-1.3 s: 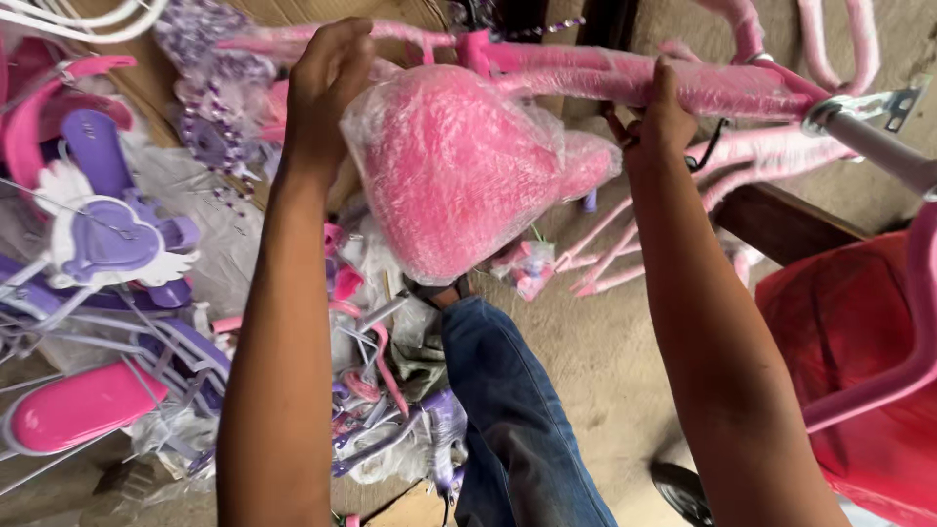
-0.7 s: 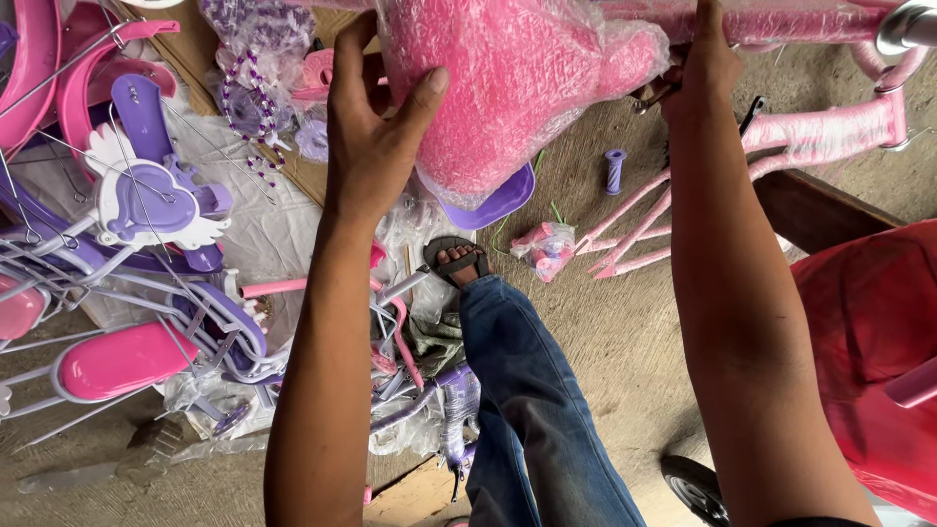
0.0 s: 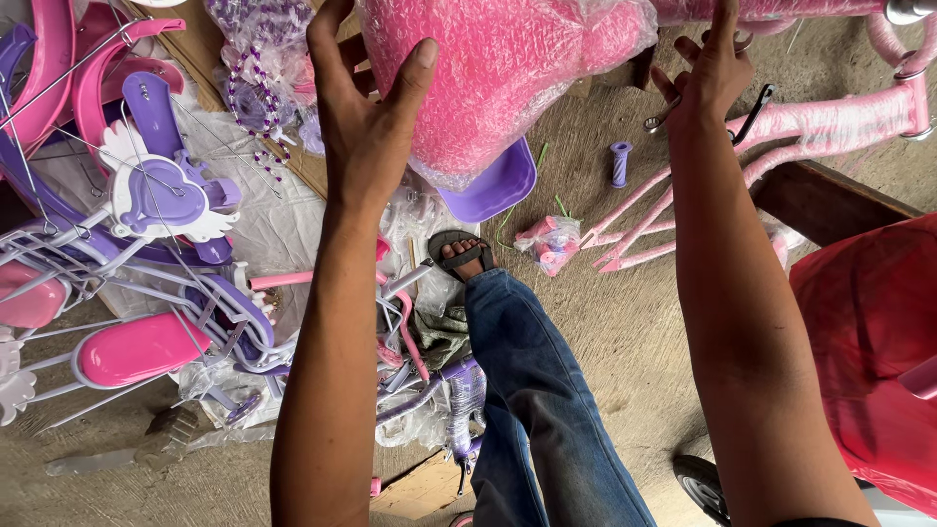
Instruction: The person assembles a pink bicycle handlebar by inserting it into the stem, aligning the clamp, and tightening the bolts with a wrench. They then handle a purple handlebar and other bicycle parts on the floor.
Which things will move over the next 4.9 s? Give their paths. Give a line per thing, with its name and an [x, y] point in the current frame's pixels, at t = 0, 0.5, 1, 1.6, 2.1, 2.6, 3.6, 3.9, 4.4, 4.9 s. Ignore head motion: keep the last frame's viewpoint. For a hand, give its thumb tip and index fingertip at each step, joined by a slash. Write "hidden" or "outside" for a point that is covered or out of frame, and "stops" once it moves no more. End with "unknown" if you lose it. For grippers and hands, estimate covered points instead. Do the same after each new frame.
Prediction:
pink bicycle frame with wrapped saddle: [615, 15] [637, 27] stops
purple bicycle frame with wrapped saddle: [463, 407] [463, 407] [463, 407] [463, 407] [466, 412] [471, 407] [466, 485] [452, 493] [442, 481] [437, 485]
small metal wrench: [660, 117] [663, 153] [533, 265] hidden hidden hidden hidden hidden hidden hidden
left hand: [441, 47]/outside [391, 27]/outside [352, 337]/[307, 333] [437, 459]/[426, 465] [483, 428]/[481, 431] [488, 411]/[494, 410] [472, 504]/[461, 497] [460, 517]/[436, 506] [488, 509]/[455, 479] [479, 504]/[457, 478]
right hand: outside/[716, 10] [745, 6]/[719, 49] [498, 259]/[522, 247] [437, 378]/[444, 346] [458, 392]/[436, 350] [446, 408]/[424, 367] [470, 495]/[483, 462] [463, 505]/[480, 471] [435, 515]/[448, 485] [425, 514]/[442, 483]

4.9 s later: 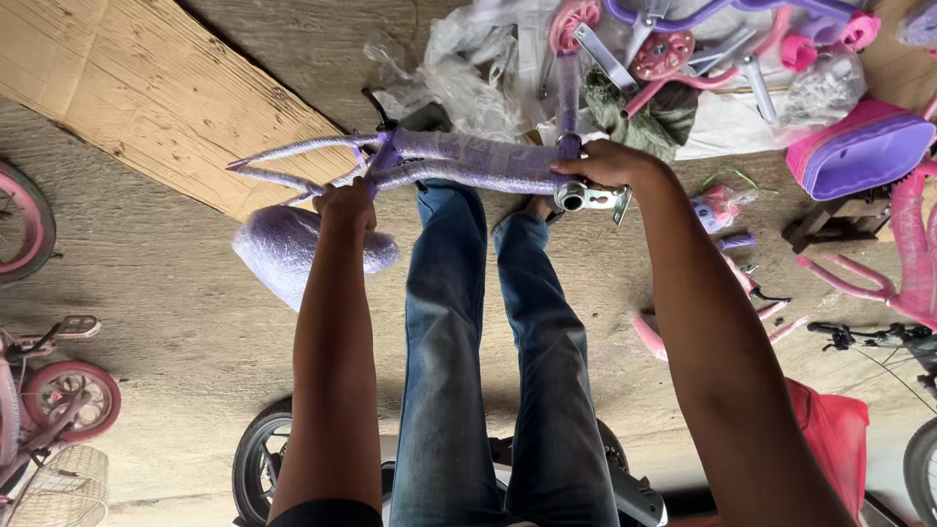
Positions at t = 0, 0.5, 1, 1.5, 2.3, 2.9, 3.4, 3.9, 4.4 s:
purple bicycle frame with wrapped saddle: [468, 161] [481, 159] [480, 160] [488, 164] [477, 128] [460, 113] [457, 123] [462, 119] [486, 99]
purple handlebar with silver stem: [651, 21] [651, 21] [651, 21] [651, 21] [651, 21] [653, 8] [712, 36] [808, 82] [743, 95]
left hand: [374, 230]/[360, 176] [390, 214]/[376, 172] [411, 236]/[379, 198] [426, 271]/[385, 231] [519, 157]/[528, 109] [551, 92]/[536, 51] [555, 101]/[532, 70] [571, 104]/[547, 40] [577, 94]/[567, 35]
right hand: [520, 168]/[557, 182] [533, 166]/[561, 179] [554, 148]/[548, 165] [588, 161]/[573, 153] [699, 48]/[713, 19] [592, 28]/outside [662, 23]/outside [749, 70]/[833, 65] [734, 80]/[720, 33]

